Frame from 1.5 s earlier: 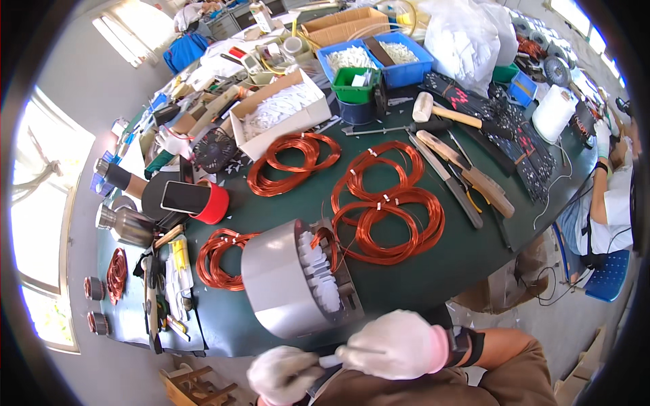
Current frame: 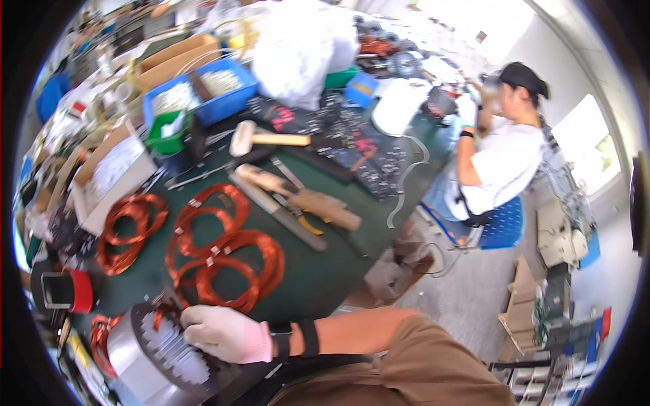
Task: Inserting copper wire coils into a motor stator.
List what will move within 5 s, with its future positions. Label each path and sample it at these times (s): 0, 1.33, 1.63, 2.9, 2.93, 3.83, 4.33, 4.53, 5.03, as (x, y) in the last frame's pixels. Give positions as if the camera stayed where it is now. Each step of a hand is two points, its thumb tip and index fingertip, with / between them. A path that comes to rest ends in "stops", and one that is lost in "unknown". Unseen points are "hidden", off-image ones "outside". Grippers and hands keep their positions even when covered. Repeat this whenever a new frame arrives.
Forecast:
grey motor stator with white slot liners: (157, 357) (175, 357) (178, 350) (155, 391) stops
copper wire coil: (225, 285) (225, 285) (216, 282) (128, 367) (132, 363) (217, 392) outside outside outside
left hand: outside/(168, 400) (164, 357)/(170, 342) (169, 371)/(160, 355) (57, 285)/(49, 247) (71, 313)/(67, 282) outside outside outside (174, 399)/(160, 393)
right hand: (199, 345)/(192, 339) (224, 342)/(223, 338) (219, 294)/(220, 289) (199, 367)/(145, 333) (196, 330)/(156, 298) (213, 312)/(199, 319) (230, 386)/(201, 380) (226, 390)/(196, 381) outside

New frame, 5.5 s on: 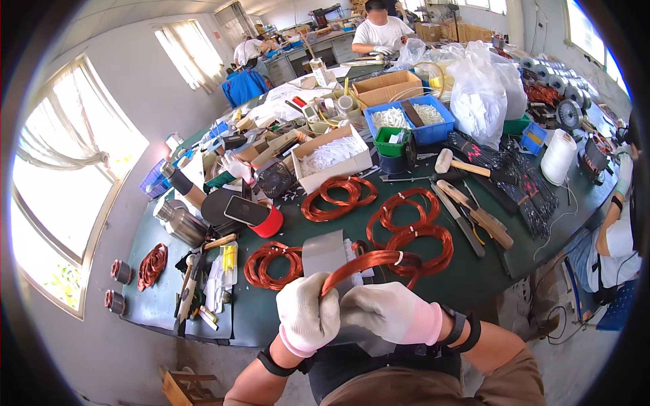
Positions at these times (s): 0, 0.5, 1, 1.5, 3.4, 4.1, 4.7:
grey motor stator with white slot liners: (327, 256) (327, 256) (326, 272) (316, 288) (318, 284) (304, 279) (297, 293)
copper wire coil: (368, 270) (361, 262) (381, 259) (374, 284) (360, 267) (345, 265) (328, 267)
left hand: (329, 288)/(328, 273) (333, 300)/(332, 287) (289, 295)/(294, 287) (288, 310)/(300, 296) (278, 291)/(296, 280) (307, 298)/(306, 289) (316, 255)/(316, 257)
right hand: (347, 322)/(345, 308) (358, 319)/(368, 235) (375, 281)/(403, 226) (368, 288)/(390, 245) (381, 282)/(374, 248) (374, 282)/(371, 267) (357, 280)/(359, 267)

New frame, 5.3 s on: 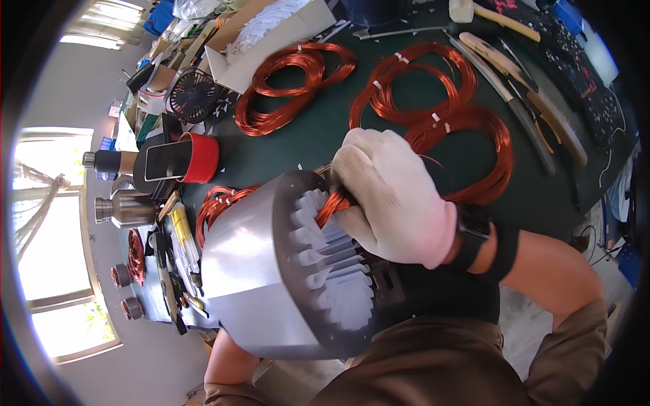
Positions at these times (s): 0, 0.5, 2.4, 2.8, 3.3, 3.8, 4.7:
grey motor stator with white slot liners: (284, 268) (286, 272) (356, 226) (314, 260) (304, 263) (277, 289) (277, 289)
copper wire coil: (335, 205) (348, 218) (294, 227) (263, 238) hidden hidden hidden
white insulation strip: hidden hidden hidden hidden outside (243, 360) hidden
left hand: (302, 156)/(310, 161) (246, 208)/(268, 213) (322, 285)/(306, 262) (291, 277)/(303, 254) (295, 294)/(288, 262) (253, 380)/(191, 330) (355, 392)/(338, 390)
right hand: (347, 206)/(341, 184) (306, 144)/(301, 165) (410, 263)/(398, 235) (388, 305)/(383, 243) outside (336, 356)/(323, 372) (367, 391)/(352, 393)

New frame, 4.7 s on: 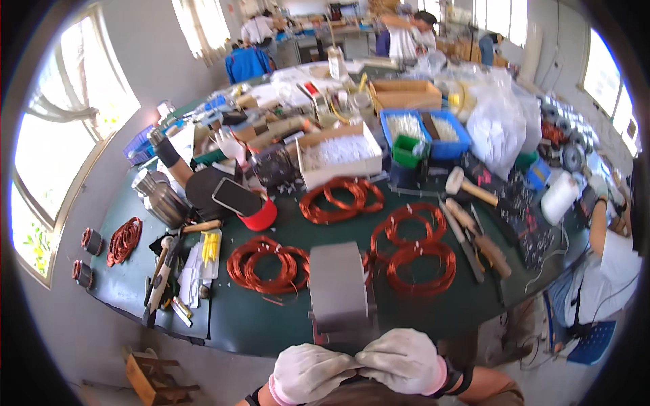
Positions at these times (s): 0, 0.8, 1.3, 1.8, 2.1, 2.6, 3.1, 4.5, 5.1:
grey motor stator with white slot liners: (338, 286) (303, 305) (302, 305) (296, 309) (293, 311) (299, 310) (305, 303) (347, 296) (347, 296)
copper wire coil: (419, 268) (419, 268) (419, 268) (419, 268) (419, 268) (419, 268) (419, 268) (514, 226) (530, 220)
left hand: (354, 370)/(349, 358) (307, 320)/(322, 312) (308, 316)/(326, 309) (277, 318)/(297, 312) (274, 317)/(294, 313) (282, 305)/(304, 301) (289, 290)/(308, 285) (450, 260)/(427, 252) (454, 141)/(503, 120)
right hand: (361, 372)/(359, 359) (371, 302)/(368, 291) (366, 305)/(362, 295) (364, 303)/(361, 294) (368, 302)/(365, 295) (365, 300)/(363, 292) (365, 302)/(368, 298) (528, 203)/(522, 198) (542, 195)/(530, 188)

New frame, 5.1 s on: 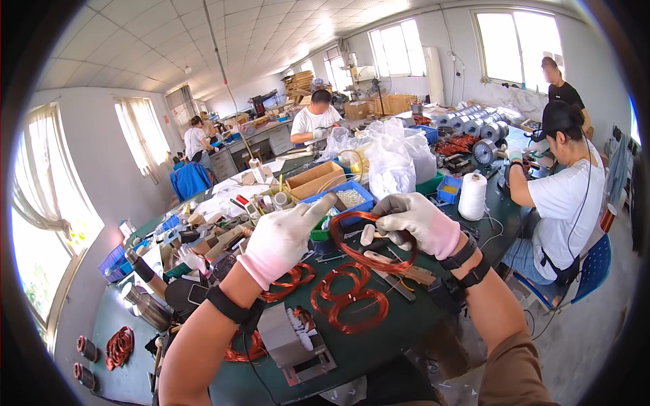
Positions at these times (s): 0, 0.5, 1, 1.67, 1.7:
copper wire coil: (373, 242) (368, 248) (350, 251) (358, 359) (349, 358)
left hand: (305, 220)/(327, 194) (324, 228)/(347, 211) (336, 239)/(335, 250) (312, 363)/(330, 369) (301, 362)/(320, 366)
right hand: (384, 221)/(378, 221) (373, 219)/(371, 226) (363, 230)/(362, 231) (321, 322)/(312, 325) (322, 321)/(313, 323)

